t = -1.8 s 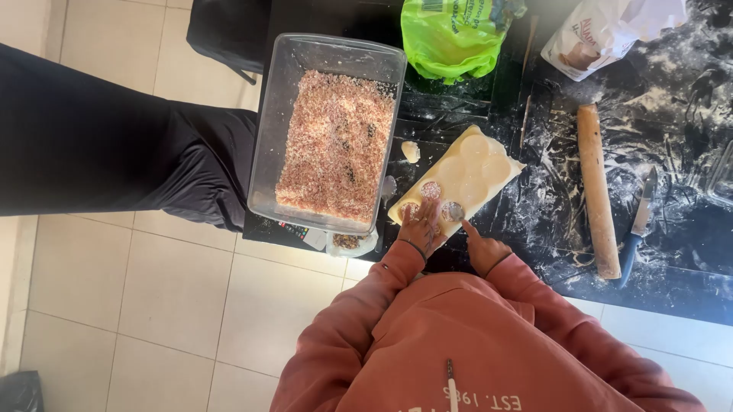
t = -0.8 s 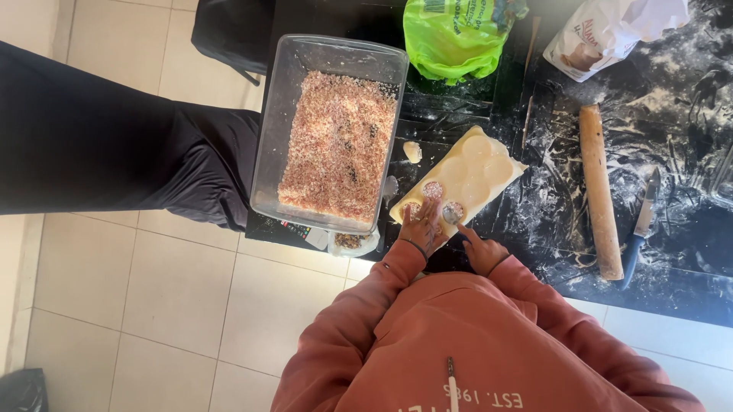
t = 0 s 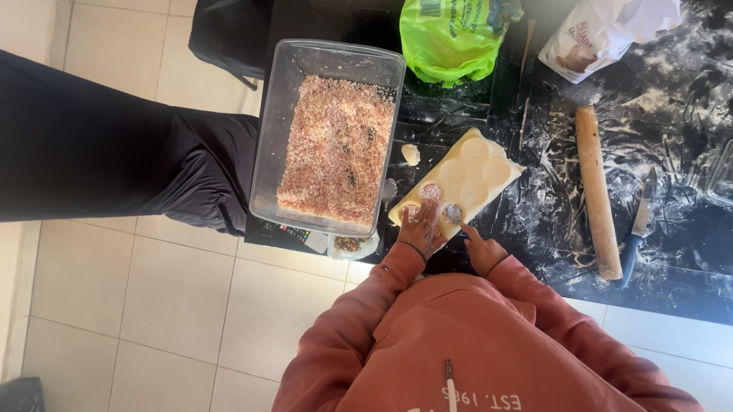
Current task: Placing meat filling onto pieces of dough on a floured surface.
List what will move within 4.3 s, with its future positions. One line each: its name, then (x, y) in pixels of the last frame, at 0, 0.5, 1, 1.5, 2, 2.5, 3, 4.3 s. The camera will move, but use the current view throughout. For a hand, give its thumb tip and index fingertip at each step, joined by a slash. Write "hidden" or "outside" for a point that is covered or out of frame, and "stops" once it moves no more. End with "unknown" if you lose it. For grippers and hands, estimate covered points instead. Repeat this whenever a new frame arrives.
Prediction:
left hand: (445, 239)/(438, 203) (446, 237)/(437, 201) (444, 240)/(433, 200) (444, 239)/(432, 200) (443, 240)/(433, 200) (435, 233)/(443, 208) (437, 238)/(445, 208) (441, 244)/(453, 211)
right hand: (465, 243)/(463, 221) (465, 243)/(463, 220) (466, 241)/(460, 219) (465, 243)/(458, 221) (466, 244)/(459, 224) (477, 238)/(474, 216) (478, 237)/(475, 215) (478, 236)/(479, 212)

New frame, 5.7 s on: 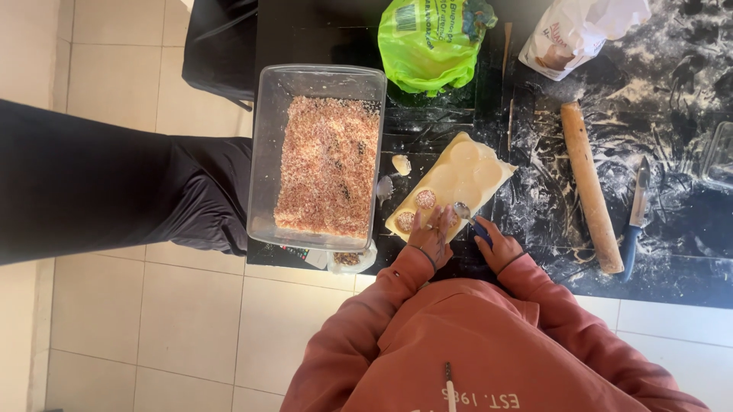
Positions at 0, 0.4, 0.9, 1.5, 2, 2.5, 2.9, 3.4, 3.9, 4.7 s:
left hand: (446, 246)/(447, 205) (439, 239)/(436, 203) (447, 241)/(450, 204) (452, 243)/(455, 209) (450, 248)/(451, 216) (452, 247)/(457, 216) (451, 239)/(451, 207) (452, 241)/(460, 213) (455, 243)/(464, 211) (454, 236)/(453, 200)

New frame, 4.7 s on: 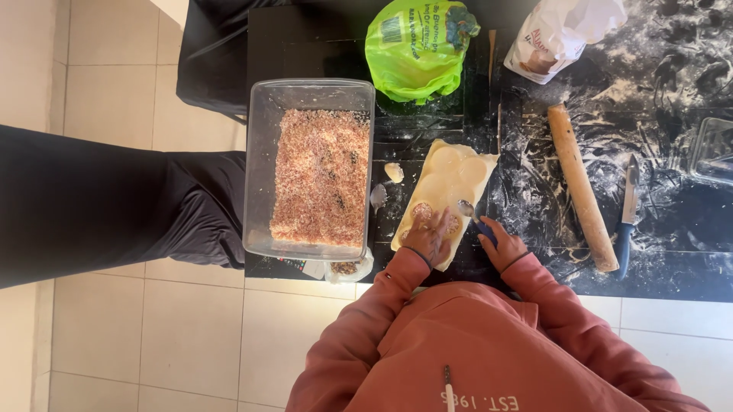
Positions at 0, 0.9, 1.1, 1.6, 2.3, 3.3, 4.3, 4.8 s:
blue-handled spoon: (480, 224) (355, 193) (315, 203) (333, 199) (329, 188) (350, 187) (470, 211) (472, 213)
left hand: (447, 240)/(445, 205) (338, 248)/(297, 232) (346, 259)/(287, 238) (352, 268)/(288, 238) (341, 256)/(310, 231) (343, 243)/(323, 229) (345, 244)/(333, 229) (344, 244)/(333, 230)
right hand: (481, 237)/(484, 217) (369, 195)/(368, 187) (312, 201)/(312, 194) (324, 192)/(327, 188) (324, 171)/(328, 173) (352, 173)/(354, 173) (481, 199)/(480, 198) (485, 202)/(483, 201)

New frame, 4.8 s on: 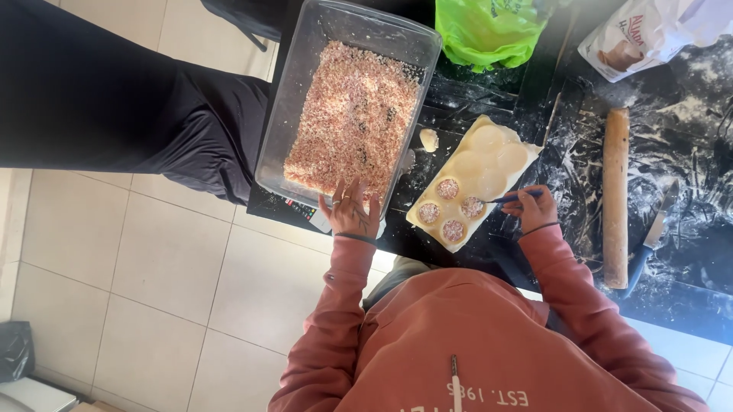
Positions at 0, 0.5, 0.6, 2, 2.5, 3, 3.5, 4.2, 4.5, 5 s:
blue-handled spoon: (506, 199) (509, 197) (509, 198) (398, 164) (515, 190) (498, 230) (495, 226) stops
left hand: (374, 196)/(365, 180) (375, 195)/(367, 177) (375, 195)/(367, 177) (371, 199)/(337, 170) (369, 193)/(337, 164) (452, 244)/(441, 192) (455, 246)/(440, 192) stops
right hand: (524, 192)/(522, 190) (526, 192)/(526, 192) (527, 192)/(527, 191) (416, 173)/(426, 168) (527, 213)/(518, 210) (501, 244)/(508, 217) (498, 244)/(493, 218) (502, 239)/(498, 214) (499, 239)/(489, 217) (494, 238)/(492, 215)

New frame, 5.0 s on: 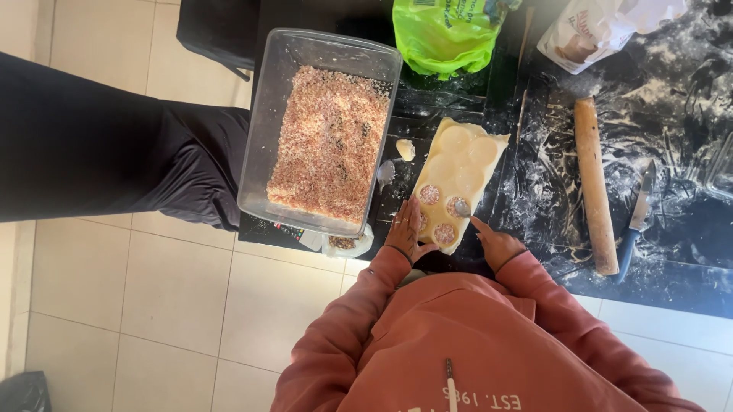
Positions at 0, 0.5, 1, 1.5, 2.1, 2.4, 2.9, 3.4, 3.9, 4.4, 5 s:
blue-handled spoon: (478, 223) (477, 225) (477, 221) (473, 222) (491, 207) (495, 184) (482, 195) (482, 189) (502, 201) (505, 206) (509, 206)
left hand: (438, 249)/(415, 201) (438, 250)/(415, 201) (438, 250)/(415, 204) (439, 250)/(414, 203) (442, 247)/(422, 200) (449, 254)/(439, 204) (454, 256)/(440, 202) (454, 257)/(441, 204) (460, 240)/(453, 201) (465, 240)/(461, 204) (464, 243)/(465, 208)
right hand: (479, 239)/(474, 216) (479, 240)/(474, 217) (477, 236)/(472, 214) (474, 233)/(467, 215) (494, 212)/(497, 211) (501, 186)/(499, 179) (489, 182)/(488, 184) (487, 176)/(486, 179) (513, 189)/(509, 192) (517, 195)/(513, 199) (522, 196)/(518, 199)

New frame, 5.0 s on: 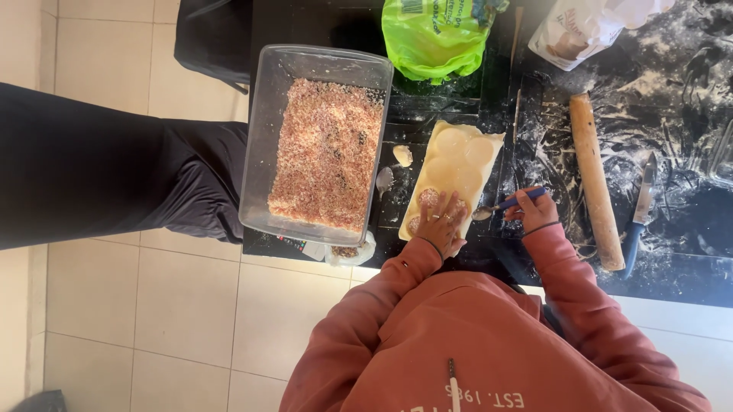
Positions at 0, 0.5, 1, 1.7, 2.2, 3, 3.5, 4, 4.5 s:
blue-handled spoon: (508, 203) (510, 202) (508, 199) (493, 200) (502, 197) (502, 202) (489, 198) (485, 195) (502, 192)
left hand: (465, 243)/(464, 207) (464, 242)/(460, 204) (462, 243)/(462, 205) (464, 242)/(450, 204) stops
right hand: (521, 192)/(517, 194) (521, 192)/(519, 192) (515, 190)/(512, 195) (500, 193)/(501, 195) (514, 190)/(512, 191) (515, 195)/(512, 196) (499, 190)/(499, 190) (494, 186)/(492, 187) (513, 183)/(511, 186)

